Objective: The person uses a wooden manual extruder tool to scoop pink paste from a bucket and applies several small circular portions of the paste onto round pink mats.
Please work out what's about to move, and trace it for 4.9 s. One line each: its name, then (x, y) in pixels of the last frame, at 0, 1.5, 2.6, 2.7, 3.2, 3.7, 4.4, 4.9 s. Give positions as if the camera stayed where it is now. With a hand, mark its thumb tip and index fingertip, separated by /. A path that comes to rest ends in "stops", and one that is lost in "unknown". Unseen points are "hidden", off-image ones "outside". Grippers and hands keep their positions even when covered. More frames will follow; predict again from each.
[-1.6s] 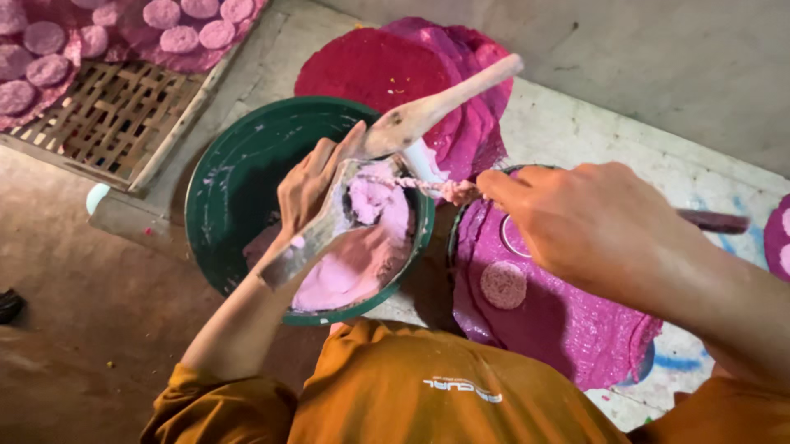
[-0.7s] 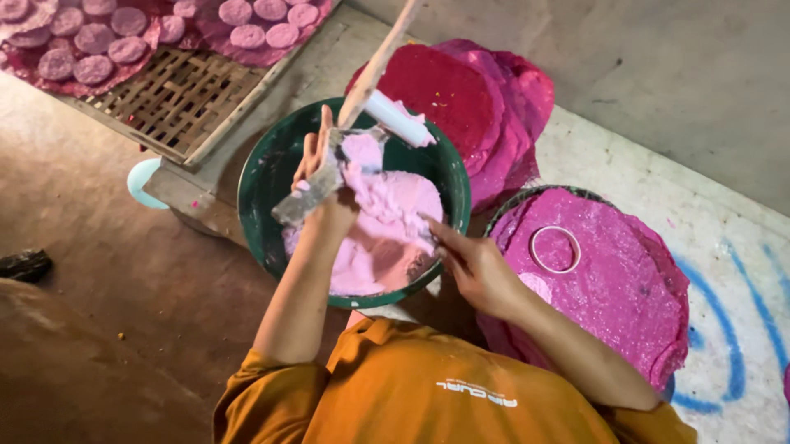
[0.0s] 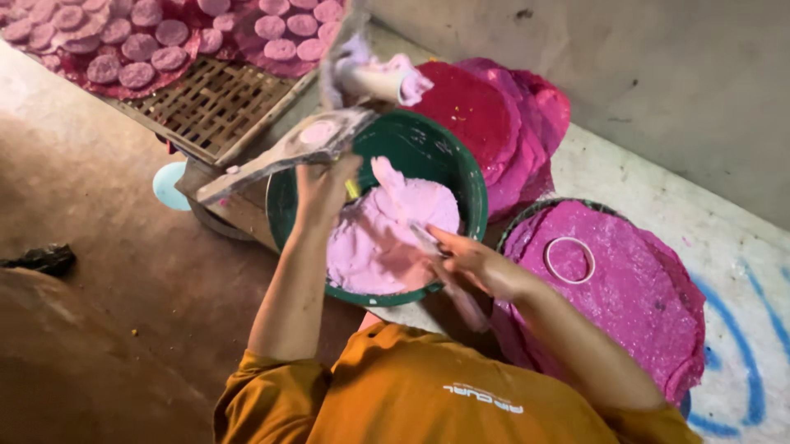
wooden extruder press with brass nozzle: (323, 123) (673, 371) outside outside outside (764, 374) (702, 311) (697, 309)
wooden spatula stick: (434, 253) (526, 223) stops
pale plastic ring mold: (569, 260) (569, 260) (569, 260) (569, 260) (607, 298) (654, 316) stops
round basket topped with magenta mats: (602, 302) (602, 302) (642, 320) (643, 325) (712, 295) stops
left hand: (357, 156)/(348, 133) (650, 228)/(666, 222) (569, 236)/(564, 229) (560, 247)/(545, 237) (605, 319)/(615, 304) (683, 302)/(670, 269) (614, 226)/(631, 230) (617, 227)/(633, 233)
right hand: (443, 261)/(418, 231) (641, 433)/(645, 386) outside outside outside/(770, 416) outside/(737, 412) (752, 343)/(722, 386) (739, 336)/(729, 367)

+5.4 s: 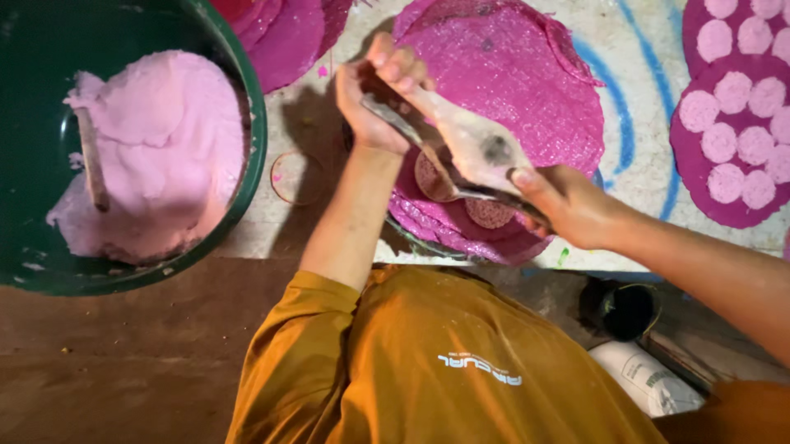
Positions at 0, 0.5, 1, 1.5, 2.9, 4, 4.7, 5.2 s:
wooden extruder press with brass nozzle: (475, 150) (478, 134) (580, 123) (619, 150) (423, 113) (438, 100) (488, 66) (580, 154)
pale plastic ring mold: (441, 175) (441, 175) (456, 169) (462, 141) (409, 139) (409, 139) (417, 138) (423, 145)
left hand: (349, 57)/(377, 65) (365, 35)/(388, 48) (449, 210)/(447, 121) (450, 128)/(438, 93) (268, 41)/(314, 57) outside/(345, 24) (405, 98)/(397, 81) (394, 162)/(417, 121)
right hand: (518, 168)/(523, 210) (518, 155)/(519, 176) (649, 180)/(567, 185) (673, 203)/(578, 183) (473, 117)/(498, 163) (478, 102)/(486, 129) (527, 97)/(520, 132) (600, 198)/(548, 189)

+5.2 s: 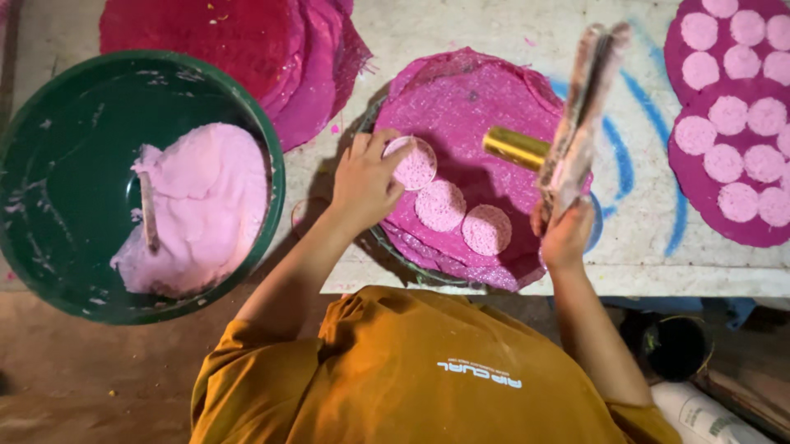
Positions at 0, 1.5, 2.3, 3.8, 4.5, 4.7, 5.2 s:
wooden extruder press with brass nozzle: (568, 160) (608, 214) (602, 214) outside outside outside outside
wooden spatula stick: (149, 212) (149, 212) (149, 212) (149, 212) (149, 212) (126, 209) (105, 229)
pale plastic ring mold: (410, 163) (403, 169) (398, 175) (447, 123) stops
left hand: (395, 183)/(412, 145) (405, 199)/(421, 171) (399, 190)/(419, 155) outside/(471, 428) outside outside outside
right hand: (591, 199)/(544, 196) (616, 256)/(568, 241) (613, 256)/(564, 240) outside/(579, 432) (6, 183)/outside (127, 237)/(124, 198) (108, 239)/(100, 238)

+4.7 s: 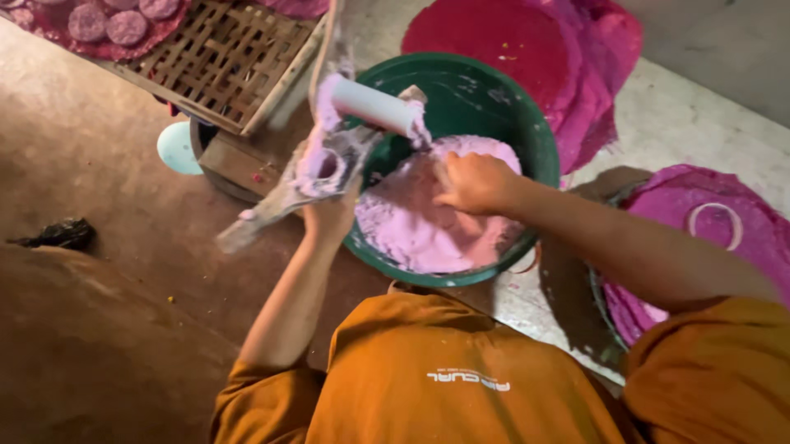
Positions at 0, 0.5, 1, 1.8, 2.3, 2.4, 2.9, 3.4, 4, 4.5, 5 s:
wooden extruder press with brass nozzle: (331, 150) (330, 162) (325, 153) (411, 172) (383, 146) (375, 140) (387, 137) (405, 172) (402, 182) (398, 171) (396, 157)
wooden spatula stick: (439, 175) (432, 184) (467, 247) (474, 196) (446, 186) (444, 209) (453, 198) (441, 156) (530, 199) (527, 200) (544, 187)
left hand: (359, 166)/(338, 138) (357, 176)/(342, 152) (354, 171)/(347, 156) (434, 193)/(420, 126) (400, 150)/(380, 99) (392, 143)/(369, 88) (400, 144)/(383, 88) (438, 180)/(426, 126) (418, 191)/(409, 145) (416, 183)/(401, 119) (417, 179)/(408, 133)
right hand: (438, 196)/(447, 167) (444, 193)/(432, 189) (491, 262)/(455, 247) (495, 213)/(475, 191) (458, 218)/(454, 178) (459, 235)/(455, 203) (475, 230)/(469, 200) (472, 178)/(460, 166) (445, 209)/(441, 195) (440, 195)/(439, 184) (453, 187)/(456, 169)

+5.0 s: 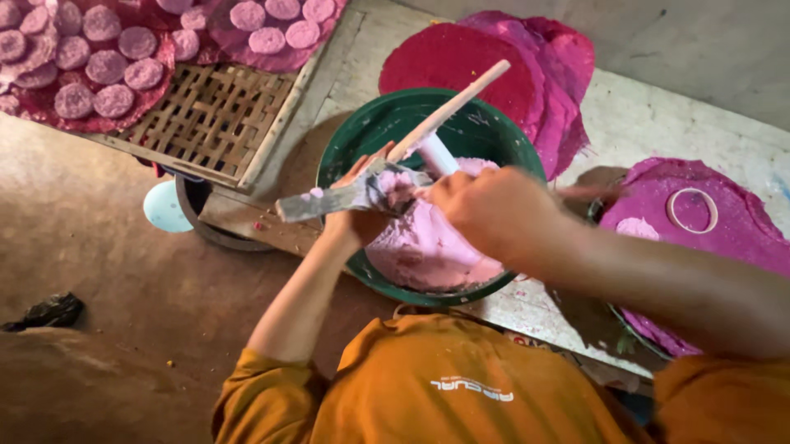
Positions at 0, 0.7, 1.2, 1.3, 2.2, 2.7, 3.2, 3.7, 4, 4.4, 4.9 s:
wooden extruder press with brass nozzle: (389, 183) (340, 149) (310, 129) (310, 125) (713, 321) outside outside outside outside outside (744, 207)
wooden spatula stick: (531, 194) (420, 226) (441, 231) (436, 224) (436, 234) stops
pale plastic ring mold: (693, 210) (693, 210) (693, 210) (693, 210) (693, 210) (693, 210) (693, 210) (676, 199) (702, 207) (733, 221) (733, 221)
round basket topped with magenta mats: (697, 257) (697, 257) (697, 257) (697, 257) (697, 257) (677, 240) (680, 230) (767, 230) stops
left hand: (411, 200)/(397, 159) (364, 166)/(319, 118) (337, 151)/(321, 126) (346, 159)/(337, 137) (718, 360)/(727, 329) (637, 179)/(614, 149) (589, 224)/(566, 212) (648, 223)/(657, 208) (673, 229)/(687, 187) (713, 144)/(768, 143) (656, 141)/(676, 149)
right hand: (449, 205)/(450, 188) (446, 244)/(434, 220) (481, 256)/(456, 219) (473, 264)/(456, 212) (754, 357)/(782, 318) outside outside outside outside outside/(776, 289) outside/(774, 268)

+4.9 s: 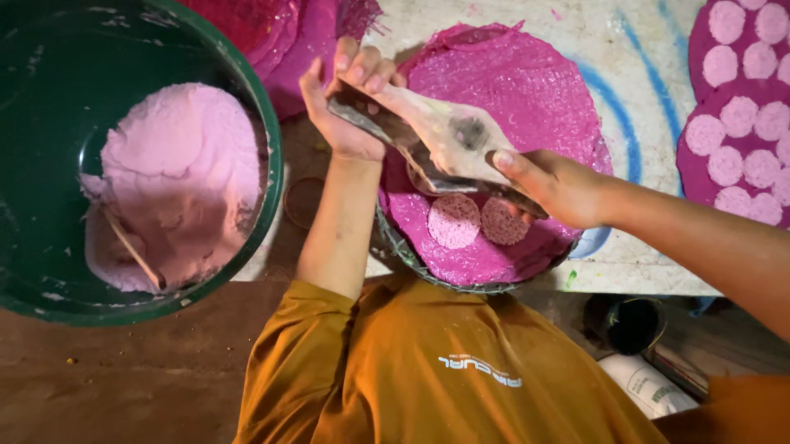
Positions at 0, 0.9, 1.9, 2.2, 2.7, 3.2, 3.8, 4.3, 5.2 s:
wooden extruder press with brass nozzle: (447, 142) (471, 134) (594, 152) (623, 187) (637, 198) (647, 215) outside (71, 389) outside
wooden spatula stick: (133, 248) (133, 248) (133, 248) (133, 248) (133, 248) (133, 248) (133, 248) (133, 248) (134, 167)
pale plastic ring mold: (433, 165) (433, 165) (440, 171) (441, 170) (448, 171) (452, 114) (436, 127) (436, 127) hidden
left hand: (313, 64)/(340, 73) (364, 56)/(381, 66) (424, 205)/(441, 127) (422, 209)/(445, 135) (434, 209)/(456, 142) (446, 153)/(439, 64) outside/(510, 427) (109, 425)/(170, 378) outside
right hand: (502, 155)/(506, 204) (514, 148)/(528, 194) (640, 209)/(562, 192) (656, 244)/(585, 216) (669, 254)/(599, 220) (667, 275)/(594, 246) outside/(593, 390) (436, 402)/(437, 367) (141, 190)/(116, 174)

